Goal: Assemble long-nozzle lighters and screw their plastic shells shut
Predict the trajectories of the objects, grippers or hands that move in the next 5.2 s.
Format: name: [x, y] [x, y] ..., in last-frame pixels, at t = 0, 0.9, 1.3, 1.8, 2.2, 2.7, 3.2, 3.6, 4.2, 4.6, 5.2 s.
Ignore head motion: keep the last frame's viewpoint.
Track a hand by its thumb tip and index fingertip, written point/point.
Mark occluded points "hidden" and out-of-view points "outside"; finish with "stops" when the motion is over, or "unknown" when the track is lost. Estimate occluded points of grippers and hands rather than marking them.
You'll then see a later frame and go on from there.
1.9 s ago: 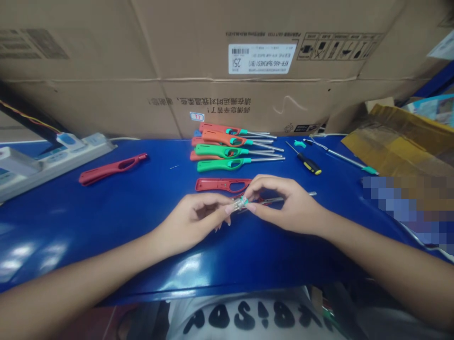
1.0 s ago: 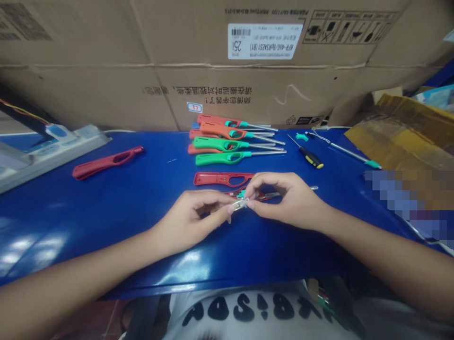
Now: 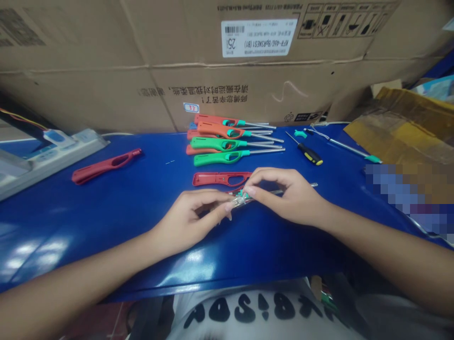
left hand: [234, 208]/[239, 208] [228, 190]/[226, 203] [232, 198]/[232, 204] [233, 201]/[234, 206] [235, 202]/[236, 206] [235, 205]/[236, 209] [233, 202]/[237, 203] [233, 203]/[239, 207] [233, 202]/[237, 208] [235, 203]/[236, 213] [235, 202]/[235, 211]
right hand: [246, 188]/[247, 194] [248, 198]/[245, 200] [247, 194]/[236, 194] [245, 195]/[239, 198] [245, 196]/[240, 199] [244, 199]/[243, 205] [245, 195]/[243, 199] [243, 196]/[242, 201] [244, 194]/[244, 198] stops

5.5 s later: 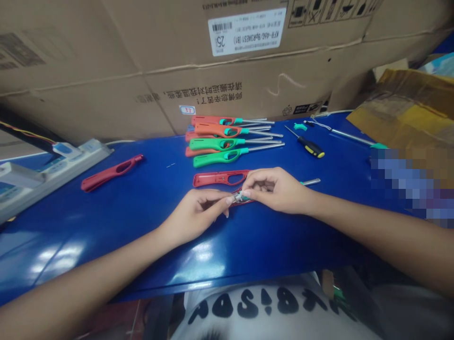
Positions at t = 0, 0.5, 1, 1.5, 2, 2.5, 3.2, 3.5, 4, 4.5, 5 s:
red long-nozzle lighter body: [241, 197] [239, 198] [238, 198] [235, 202] [233, 203] [231, 204] [232, 204] [238, 201] [243, 198] stops
left hand: [235, 200]/[234, 212] [226, 205]/[225, 206] [223, 208]/[230, 204] [218, 213]/[229, 207] [218, 211]/[227, 209] [219, 211]/[225, 210] [218, 211]/[227, 208] [217, 214]/[223, 207] [230, 213]/[246, 204] [228, 212]/[244, 203] [229, 211]/[240, 200]
right hand: [242, 193]/[244, 197] [243, 187]/[241, 188] [245, 186]/[237, 188] [247, 215]/[233, 204] [257, 227]/[232, 203] [250, 220]/[234, 205] [246, 217]/[233, 205] [259, 197]/[253, 197] [258, 201]/[257, 201] [260, 198]/[257, 199] [262, 187]/[254, 186]

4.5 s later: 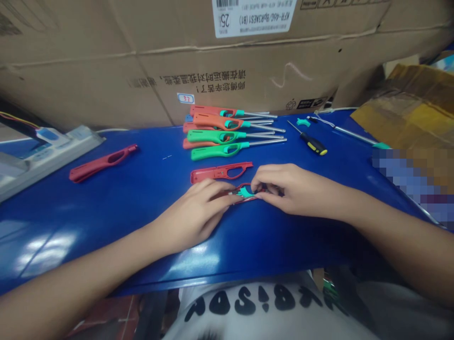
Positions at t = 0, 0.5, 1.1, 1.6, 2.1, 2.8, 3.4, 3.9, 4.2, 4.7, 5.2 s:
red long-nozzle lighter body: [244, 194] [246, 194] [243, 195] [241, 196] [241, 197] [242, 197] [243, 197] [239, 193] [240, 185] [240, 189] [241, 199]
red plastic shell half: [221, 173] [221, 173] [239, 171] [234, 175] [234, 192] [237, 193] [238, 195] [236, 191] [236, 184] [237, 186] [238, 197]
left hand: [227, 208]/[243, 199] [227, 207]/[240, 196] [223, 204]/[222, 204] [213, 189]/[225, 167] [215, 205]/[224, 189] [221, 206]/[227, 192] [224, 206]/[228, 195] [224, 201]/[228, 191] [223, 196]/[227, 182] [222, 197]/[226, 183] [231, 210]/[232, 197]
right hand: [260, 194]/[257, 195] [263, 183]/[254, 182] [261, 176]/[262, 174] [255, 169]/[255, 165] [250, 198]/[241, 184] [250, 203]/[242, 187] [252, 204]/[245, 189] [251, 197]/[250, 192] [251, 189]/[252, 187] [251, 183]/[251, 190] [244, 205]/[237, 200]

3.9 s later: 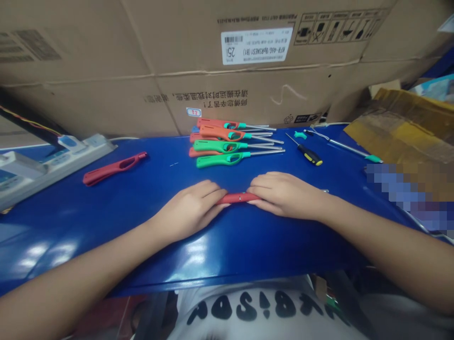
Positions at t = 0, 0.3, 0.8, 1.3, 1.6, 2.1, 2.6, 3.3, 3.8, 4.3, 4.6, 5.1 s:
red long-nozzle lighter body: [241, 198] [242, 191] [242, 194] [242, 204] [242, 196] [239, 196] [238, 191] [237, 190] [238, 196] [243, 191] [245, 192] [246, 193]
black and yellow screwdriver: [305, 151] [305, 151] [305, 151] [305, 151] [305, 151] [305, 151] [305, 151] [305, 151] [305, 151] [305, 151] [303, 147] [248, 149]
left hand: [227, 206]/[231, 197] [226, 201]/[230, 189] [226, 202]/[229, 189] [233, 214]/[234, 202] [226, 204]/[229, 194] [224, 207]/[226, 197] [222, 202]/[221, 197] [221, 201]/[220, 197] [224, 207]/[222, 202] [227, 201]/[230, 186] [218, 201]/[225, 186] [228, 208]/[233, 191]
right hand: [252, 203]/[251, 199] [252, 195]/[253, 194] [252, 190]/[252, 196] [245, 209]/[239, 206] [248, 202]/[247, 193] [251, 200]/[252, 195] [254, 197]/[248, 184] [256, 190]/[251, 187] [256, 193]/[254, 199] [266, 189]/[268, 185] [296, 154]/[306, 146] [247, 149]/[242, 147]

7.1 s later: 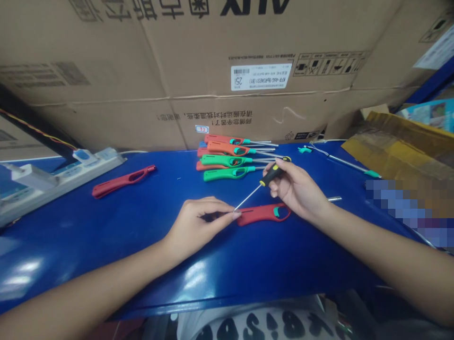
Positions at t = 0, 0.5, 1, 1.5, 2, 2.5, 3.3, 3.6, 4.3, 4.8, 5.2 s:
red long-nozzle lighter body: [267, 212] [267, 212] [265, 213] [256, 216] [264, 213] [262, 215] [260, 215] [258, 216] [273, 210] [283, 205] [280, 208]
red plastic shell half: [262, 212] [262, 212] [261, 213] [254, 215] [262, 213] [260, 214] [257, 215] [255, 216] [271, 210] [281, 205] [278, 207]
black and yellow screwdriver: [265, 180] [266, 181] [273, 183] [282, 183] [283, 174] [269, 178] [267, 183] [263, 183] [288, 181] [298, 175] [295, 179]
left hand: [238, 215]/[239, 217] [239, 215]/[240, 217] [241, 223]/[241, 224] [245, 228]/[245, 228] [247, 234]/[248, 202] [242, 226]/[249, 209] [242, 225]/[245, 214] [242, 225]/[244, 214] [257, 221]/[266, 208] [266, 221]/[273, 207] [266, 221]/[272, 206]
right hand: [275, 159]/[269, 168] [273, 160]/[269, 170] [262, 189]/[260, 180] [254, 198]/[249, 151] [258, 187]/[265, 143] [252, 189]/[256, 151] [252, 195]/[251, 155] [250, 198]/[241, 157] [272, 172]/[241, 163] [271, 181]/[268, 161] [268, 187]/[265, 166]

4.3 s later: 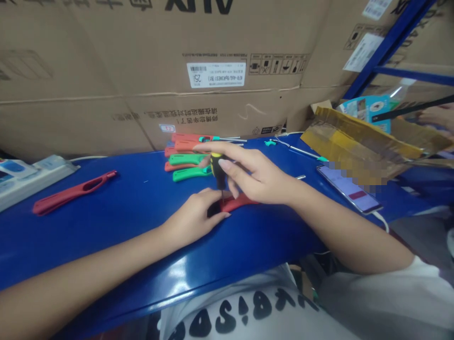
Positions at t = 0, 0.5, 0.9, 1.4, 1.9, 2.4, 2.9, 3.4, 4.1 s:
red long-nozzle lighter body: [241, 201] [249, 195] [247, 198] stops
red plastic shell half: [239, 201] [247, 195] [245, 198] stops
black and yellow screwdriver: [219, 171] [238, 166] [237, 169] [228, 168] [237, 172] [226, 176] [229, 174] [230, 175] [225, 172]
right hand: [222, 165]/[195, 160] [225, 174]/[223, 156] [223, 180]/[219, 160] [231, 160]/[211, 150] [221, 186]/[219, 167] [230, 174]/[206, 164] [226, 176]/[215, 166] [229, 176]/[211, 160] [230, 168]/[207, 160]

